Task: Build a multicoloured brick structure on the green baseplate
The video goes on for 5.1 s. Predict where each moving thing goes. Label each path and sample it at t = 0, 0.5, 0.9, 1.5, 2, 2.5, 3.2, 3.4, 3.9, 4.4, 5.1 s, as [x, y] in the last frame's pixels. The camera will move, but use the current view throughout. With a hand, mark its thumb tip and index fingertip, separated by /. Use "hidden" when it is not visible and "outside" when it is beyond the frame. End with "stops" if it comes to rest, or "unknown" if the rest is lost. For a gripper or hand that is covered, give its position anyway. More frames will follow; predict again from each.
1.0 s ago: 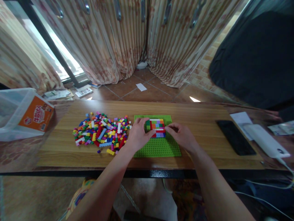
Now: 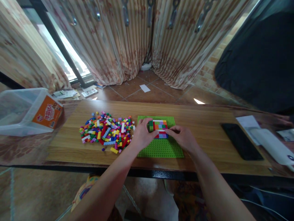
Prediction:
left hand: [156, 132]/[153, 121] [137, 117]/[138, 114] [132, 116]/[133, 113] [132, 118]/[134, 116] [136, 119]/[138, 117] [138, 121]/[140, 120] [138, 122]/[141, 121] [138, 122]/[140, 121] [136, 121]/[139, 120] [130, 121]/[134, 118] [131, 122]/[135, 120]
right hand: [165, 130]/[167, 134] [173, 124]/[172, 129] [139, 144]/[138, 148] [131, 147]/[130, 149] [156, 134]/[156, 135] [156, 133]/[157, 134] [156, 131]/[158, 133] [156, 130]/[158, 133] [156, 129]/[157, 134] [136, 139]/[134, 139] [138, 137]/[137, 137]

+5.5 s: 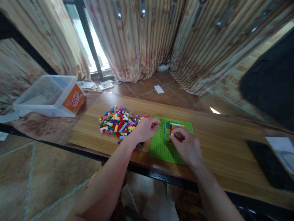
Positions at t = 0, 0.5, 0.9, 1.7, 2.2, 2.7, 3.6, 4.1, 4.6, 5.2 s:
left hand: [157, 126]/[161, 126] [164, 139]/[171, 140] [165, 139]/[171, 139] [166, 140]/[171, 140] [166, 141]/[172, 140] [165, 135]/[169, 135] [151, 119]/[155, 116] [155, 124]/[157, 126] [163, 138]/[169, 139] [165, 140]/[169, 138]
right hand: [171, 135]/[171, 135] [171, 136]/[170, 136] [173, 135]/[173, 136] [174, 134]/[173, 136] [174, 134]/[173, 136] [176, 133]/[174, 135] [147, 140]/[143, 141] [165, 135]/[162, 135] [171, 134]/[169, 136] [172, 133]/[171, 135]

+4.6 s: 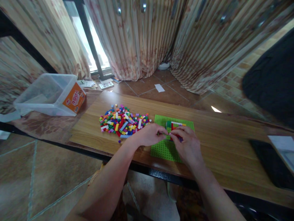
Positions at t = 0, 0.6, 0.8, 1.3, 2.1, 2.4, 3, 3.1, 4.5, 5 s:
small yellow brick: hidden hidden hidden hidden hidden hidden [154, 136] [158, 135] [168, 133] [167, 133]
left hand: [165, 137]/[170, 138] [166, 138]/[171, 137] [166, 138]/[171, 138] [166, 139]/[171, 138] [153, 118]/[157, 117] [153, 120]/[157, 120] [154, 123]/[158, 125] [155, 124]/[158, 128] [164, 135]/[168, 138] [164, 135]/[167, 139]
right hand: [172, 133]/[170, 135] [173, 132]/[172, 134] [173, 132]/[172, 134] [173, 132]/[172, 135] [151, 142]/[148, 142] [147, 141]/[141, 139] [156, 136]/[153, 137] [160, 135]/[157, 136] [170, 134]/[168, 135] [170, 136]/[168, 136]

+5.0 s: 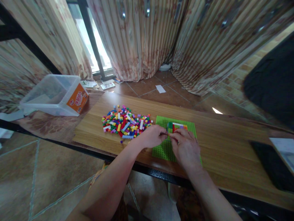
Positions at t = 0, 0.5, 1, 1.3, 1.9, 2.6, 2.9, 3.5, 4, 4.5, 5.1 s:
long red brick: hidden hidden hidden hidden hidden [148, 133] [156, 130] [165, 129] [153, 136] [145, 135] [147, 136]
left hand: [165, 136]/[168, 140] [161, 130]/[165, 133] [151, 118]/[155, 119] [151, 119]/[155, 119] [152, 120]/[156, 121] [152, 121]/[156, 123] [157, 123]/[156, 130] [163, 130]/[164, 132] [137, 115]/[139, 117] [139, 125]/[141, 121] [142, 125]/[141, 128]
right hand: [171, 136]/[169, 137] [175, 134]/[172, 134] [148, 146]/[144, 142] [142, 146]/[140, 138] [149, 141]/[143, 138] [151, 136]/[147, 136] [163, 133]/[158, 132] [171, 133]/[169, 130] [156, 140]/[154, 140] [146, 141]/[145, 140] [154, 138]/[151, 139]

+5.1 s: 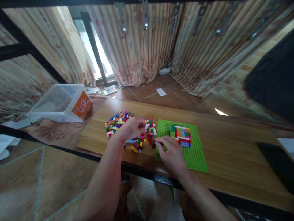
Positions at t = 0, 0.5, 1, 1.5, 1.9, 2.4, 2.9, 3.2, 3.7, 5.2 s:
left hand: [145, 129]/[144, 132] [169, 142]/[171, 146] [167, 140]/[171, 141] [170, 140]/[170, 141] [167, 138]/[169, 140] [173, 137]/[170, 137] [173, 137]/[170, 137] [173, 136]/[170, 139] [143, 118]/[145, 120] [153, 133]/[156, 132]
right hand: [157, 142]/[154, 143] [174, 138]/[170, 137] [180, 142]/[177, 142] [181, 141]/[181, 144] [190, 136]/[189, 137] [181, 136]/[187, 130] [179, 136]/[186, 129] [180, 136]/[186, 129] [185, 133]/[186, 131] [187, 133]/[188, 130]

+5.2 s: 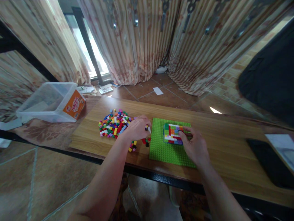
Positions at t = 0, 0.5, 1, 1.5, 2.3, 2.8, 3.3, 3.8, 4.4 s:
white brick: [149, 130] [149, 135] [149, 133] [149, 133] [160, 131] [166, 134] [180, 134] [180, 139] [178, 139]
left hand: [147, 132]/[150, 130] [148, 129]/[150, 130] [149, 137]/[150, 134] [149, 136]/[149, 134] [159, 129]/[161, 129] [166, 130]/[167, 133] [165, 132]/[166, 134] [165, 135]/[167, 137] [167, 135]/[167, 137]
right hand: [180, 131]/[182, 128] [184, 129]/[185, 128] [185, 129]/[186, 127] [185, 129]/[186, 128] [173, 136]/[171, 132] [169, 137]/[166, 135] [184, 136]/[181, 136] [183, 141]/[183, 141] [182, 141]/[182, 142]

